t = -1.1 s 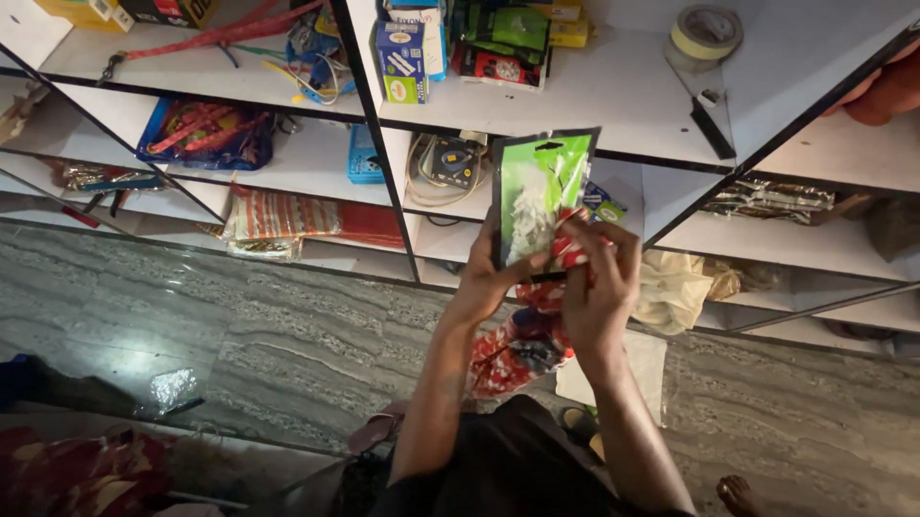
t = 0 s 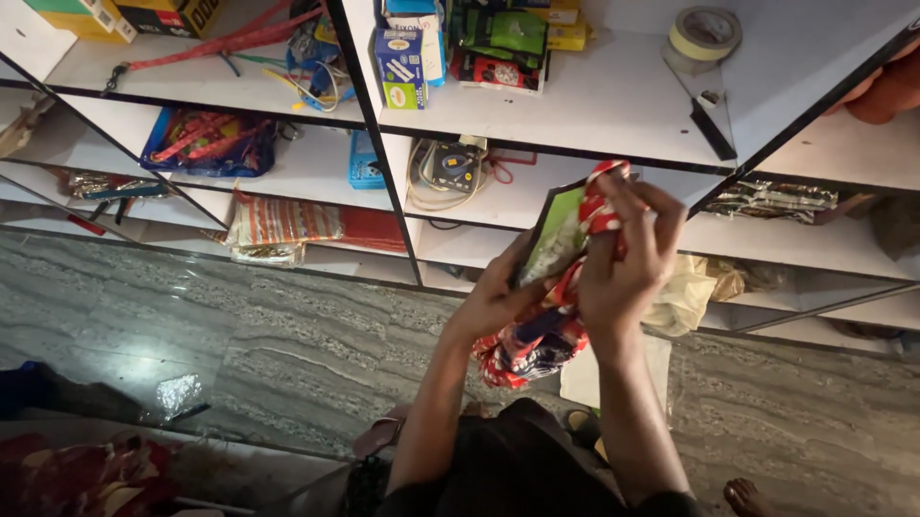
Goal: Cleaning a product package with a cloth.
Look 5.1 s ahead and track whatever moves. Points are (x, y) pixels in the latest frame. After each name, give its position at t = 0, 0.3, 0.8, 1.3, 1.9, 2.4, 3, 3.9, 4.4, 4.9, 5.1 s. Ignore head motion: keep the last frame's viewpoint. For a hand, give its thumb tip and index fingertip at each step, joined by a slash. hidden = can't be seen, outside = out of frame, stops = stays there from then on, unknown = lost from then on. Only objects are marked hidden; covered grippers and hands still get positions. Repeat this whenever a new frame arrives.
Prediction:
green product package: (558, 234) (556, 232) (561, 232) (562, 224) (562, 220) (542, 210) (527, 202) (532, 200) (542, 198) (574, 214) (559, 206)
red patterned cloth: (553, 304) (563, 294) (566, 294) (552, 304) (537, 308) (535, 312) (536, 319) (511, 318) (524, 318) (543, 311) (521, 319)
left hand: (546, 286)/(544, 228) (543, 288)/(544, 233) (547, 286)/(542, 231) (546, 285)/(544, 229) (536, 284)/(538, 226) (538, 276)/(530, 212) (509, 259)/(506, 204) (488, 237)/(514, 208) (495, 237)/(525, 206) (505, 249)/(557, 211) (494, 246)/(540, 214)
right hand: (612, 223)/(593, 186) (611, 234)/(588, 191) (613, 243)/(590, 208) (598, 250)/(573, 219) (580, 268)/(551, 246) (581, 283)/(555, 254) (574, 279)/(552, 252) (549, 299)/(524, 273) (561, 297)/(536, 271) (582, 272)/(560, 240) (552, 296)/(529, 266)

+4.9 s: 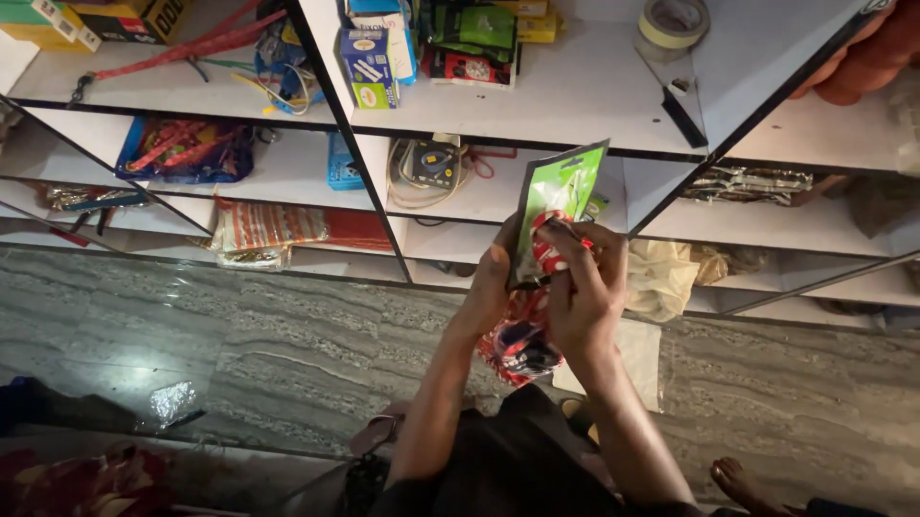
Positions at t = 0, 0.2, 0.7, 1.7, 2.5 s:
green product package: (556, 211) (543, 203) (547, 210) (596, 242) (601, 232)
red patterned cloth: (529, 309) (508, 317) (513, 312) (588, 309) (563, 313)
left hand: (489, 248)/(541, 209) (479, 245)/(525, 211) (485, 257)/(532, 218) (538, 262)/(566, 231) (542, 262)/(580, 230)
right hand: (566, 269)/(543, 237) (539, 293)/(514, 264) (547, 284)/(525, 251) (635, 264)/(616, 225) (620, 264)/(601, 223)

